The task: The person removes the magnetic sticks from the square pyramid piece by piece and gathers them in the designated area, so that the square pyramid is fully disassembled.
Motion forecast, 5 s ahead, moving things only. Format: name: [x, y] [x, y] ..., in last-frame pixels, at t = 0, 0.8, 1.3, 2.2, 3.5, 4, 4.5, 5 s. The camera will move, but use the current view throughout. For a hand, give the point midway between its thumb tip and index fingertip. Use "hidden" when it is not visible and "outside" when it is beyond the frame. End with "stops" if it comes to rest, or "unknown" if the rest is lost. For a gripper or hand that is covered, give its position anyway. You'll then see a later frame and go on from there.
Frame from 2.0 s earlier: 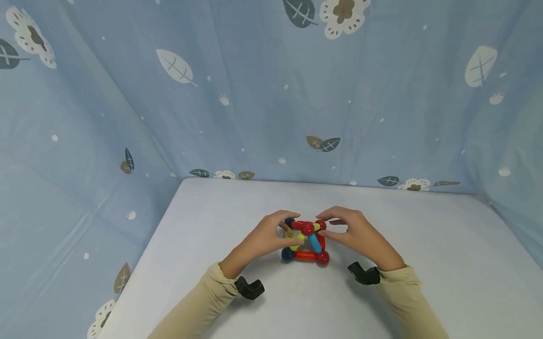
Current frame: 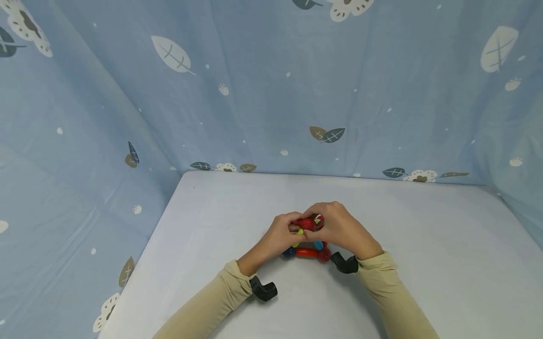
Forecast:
red magnetic ball: [307, 223] [325, 201] [345, 199] [347, 203] stops
left hand: [311, 229] [315, 231] [314, 231] [314, 231] [315, 230] [295, 217] [299, 223] [298, 225]
right hand: [302, 228] [321, 203] [343, 199] [347, 202] [319, 236] stops

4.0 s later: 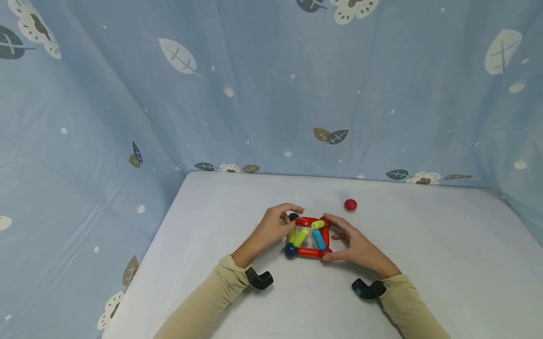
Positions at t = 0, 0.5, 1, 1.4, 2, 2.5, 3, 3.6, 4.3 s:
red magnetic stick: [303, 222] [302, 221] [301, 220] [302, 218] [245, 214] [241, 219] stops
left hand: [298, 218] [302, 224] [301, 225] [301, 223] [243, 217] [239, 222] [235, 220] [237, 216] [299, 240]

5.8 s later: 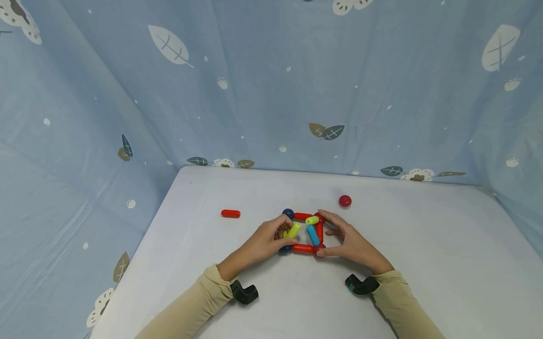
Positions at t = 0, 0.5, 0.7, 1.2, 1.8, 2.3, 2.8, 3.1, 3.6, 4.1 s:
yellow-green magnetic stick: [293, 232] [291, 227] [283, 220] [261, 210] [250, 203] stops
left hand: [295, 238] [291, 234] [282, 227] [258, 213] [247, 206] [244, 207] [244, 207] [244, 206] [250, 201] [291, 227]

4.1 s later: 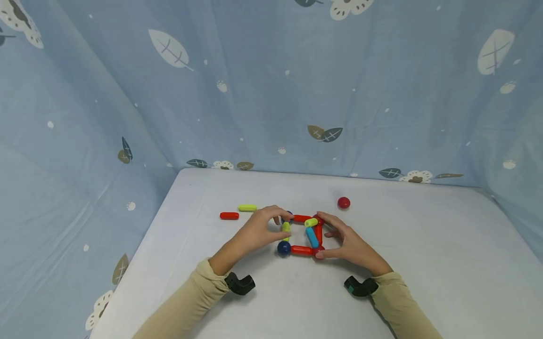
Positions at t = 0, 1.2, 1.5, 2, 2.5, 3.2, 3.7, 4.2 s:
light blue magnetic stick: [311, 237] [307, 240] [307, 239] [307, 240] [306, 240] [306, 241] [301, 226] [295, 227]
left hand: [290, 228] [304, 240] [307, 241] [307, 242] [307, 242] [306, 243] [297, 232] [291, 231]

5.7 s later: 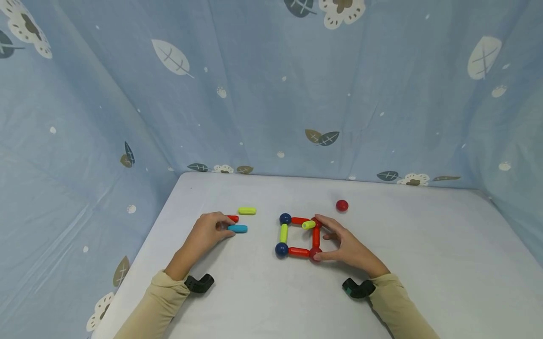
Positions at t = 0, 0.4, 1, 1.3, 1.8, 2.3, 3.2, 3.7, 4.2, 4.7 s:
left hand: [231, 231] [232, 231] [235, 229] [241, 229] [272, 231] [306, 230] [306, 231] [304, 233] [308, 235] [298, 231]

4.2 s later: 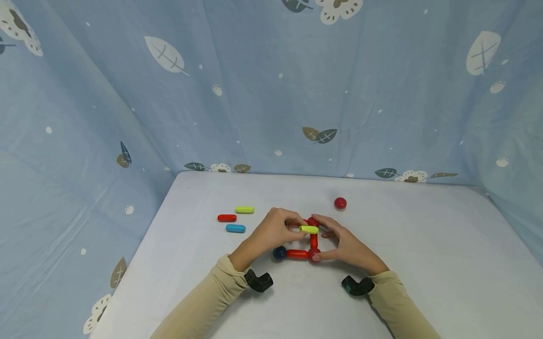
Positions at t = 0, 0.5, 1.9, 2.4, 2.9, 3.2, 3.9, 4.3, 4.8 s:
yellow-green magnetic stick: [309, 229] [301, 226] [220, 236] stops
square frame of magnetic sticks and balls: [298, 238] [298, 238] [298, 238] [298, 238] [298, 238] [296, 241] [298, 250] [298, 263] [298, 262]
left hand: [306, 234] [296, 230] [212, 240] [210, 242] [213, 237] [234, 234] [291, 235] [294, 249] [294, 249]

